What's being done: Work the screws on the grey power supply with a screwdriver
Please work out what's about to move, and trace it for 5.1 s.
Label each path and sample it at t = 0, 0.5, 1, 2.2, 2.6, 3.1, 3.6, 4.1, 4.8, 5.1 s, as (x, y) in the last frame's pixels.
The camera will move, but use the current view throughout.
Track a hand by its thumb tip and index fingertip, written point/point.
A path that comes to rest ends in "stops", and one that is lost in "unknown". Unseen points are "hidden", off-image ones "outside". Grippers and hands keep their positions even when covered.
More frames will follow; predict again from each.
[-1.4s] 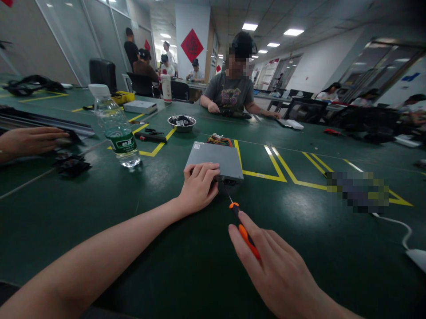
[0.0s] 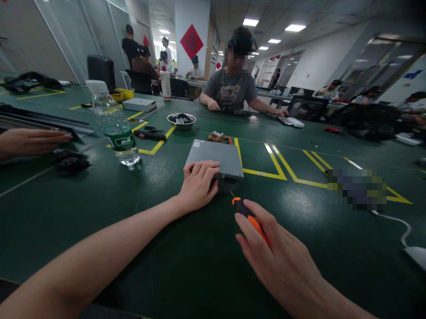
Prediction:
orange and black screwdriver: (245, 214) (242, 219) (244, 216) (241, 222) (240, 221) (237, 211) (239, 219) (236, 222) (238, 219) (239, 218)
right hand: (251, 236)/(236, 219) (249, 237)/(232, 224) (245, 237)/(234, 224) (248, 240)/(230, 228) (248, 240)/(229, 225) (246, 238)/(229, 224) (243, 240)/(226, 226) (242, 241)/(225, 229) (244, 238)/(227, 225) (237, 239)/(226, 226)

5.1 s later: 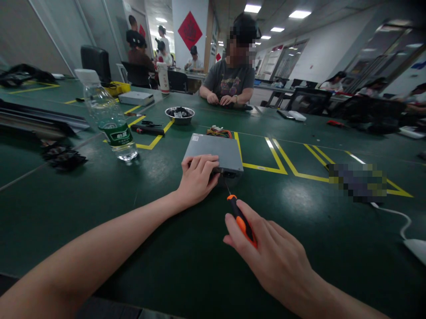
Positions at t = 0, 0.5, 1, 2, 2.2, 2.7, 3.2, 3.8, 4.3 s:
orange and black screwdriver: (238, 213) (233, 217) (236, 213) (242, 226) (256, 220) (255, 208) (256, 209) (256, 207) (249, 214)
right hand: (236, 234)/(224, 221) (237, 237)/(218, 225) (240, 233)/(222, 221) (244, 245)/(233, 239) (255, 242)/(247, 233) (256, 229)/(248, 220) (256, 228)/(249, 219) (255, 227)/(249, 217) (246, 236)/(238, 220)

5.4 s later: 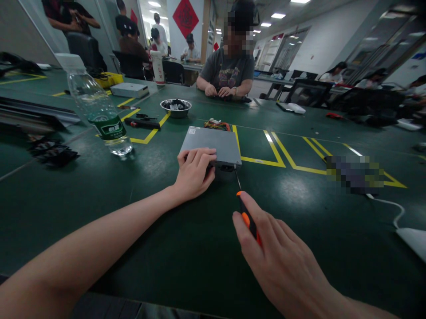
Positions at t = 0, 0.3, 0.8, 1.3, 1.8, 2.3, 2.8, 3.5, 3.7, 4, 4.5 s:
orange and black screwdriver: (244, 211) (252, 196) (254, 205) (250, 208) (249, 210) (243, 217) (239, 226) (228, 217) (228, 214) (221, 222) (215, 240)
left hand: (212, 168)/(216, 160) (213, 168)/(217, 160) (213, 168)/(218, 160) (213, 168)/(218, 160) (215, 167)/(217, 159) (212, 168)/(213, 161) (208, 170)/(209, 163) (208, 171)/(209, 163) (209, 171)/(209, 164) (209, 170)/(213, 163) (206, 177)/(212, 170)
right hand: (251, 231)/(235, 217) (251, 225)/(249, 205) (254, 230)/(246, 211) (262, 232)/(242, 211) (251, 228)/(240, 213) (247, 238)/(231, 224) (236, 252)/(225, 247) (229, 240)/(218, 235) (228, 236)/(218, 231) (221, 250)/(209, 239) (216, 286)/(198, 269)

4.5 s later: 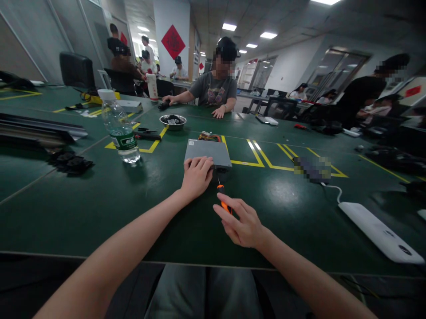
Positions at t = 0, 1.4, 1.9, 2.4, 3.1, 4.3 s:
left hand: (211, 170)/(215, 166) (215, 170)/(217, 165) (214, 170)/(216, 166) (214, 171)/(216, 167) (214, 170)/(215, 167) (209, 168)/(209, 157)
right hand: (224, 220)/(215, 209) (228, 216)/(230, 208) (224, 219)/(227, 209) (220, 222)/(221, 208) (223, 223)/(221, 207) (219, 227)/(214, 211)

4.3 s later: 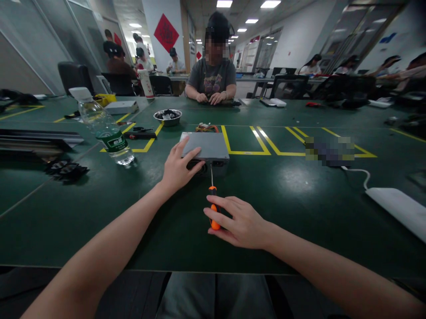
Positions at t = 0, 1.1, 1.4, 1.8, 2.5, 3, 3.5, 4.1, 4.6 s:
orange and black screwdriver: (214, 200) (242, 202) (243, 201) (242, 198) (254, 195) (261, 194) (256, 195) (239, 201) (241, 200)
left hand: (201, 163)/(200, 150) (228, 168)/(230, 152) (232, 166)/(233, 153) (232, 166)/(232, 153) (234, 166)/(233, 154) (234, 165)/(232, 154) (230, 166)/(228, 154) stops
right hand: (213, 232)/(206, 213) (244, 241)/(240, 217) (238, 236)/(234, 216) (245, 238)/(235, 212) (252, 212)/(252, 212) (258, 205)/(263, 205) (249, 207)/(255, 189) (238, 237)/(230, 214) (242, 243)/(237, 211)

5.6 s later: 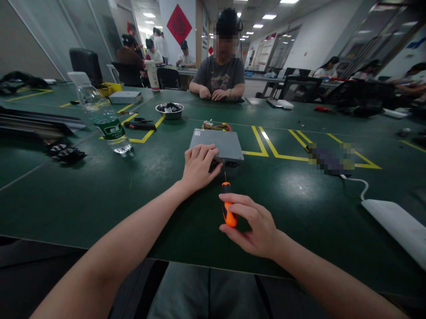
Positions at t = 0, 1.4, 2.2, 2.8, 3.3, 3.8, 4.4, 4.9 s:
right hand: (225, 228)/(223, 210) (221, 228)/(226, 210) (221, 230)/(220, 211) (219, 230)/(216, 212) (222, 220)/(219, 209) (227, 213)/(222, 206) (228, 208)/(228, 202) (230, 207)/(225, 201)

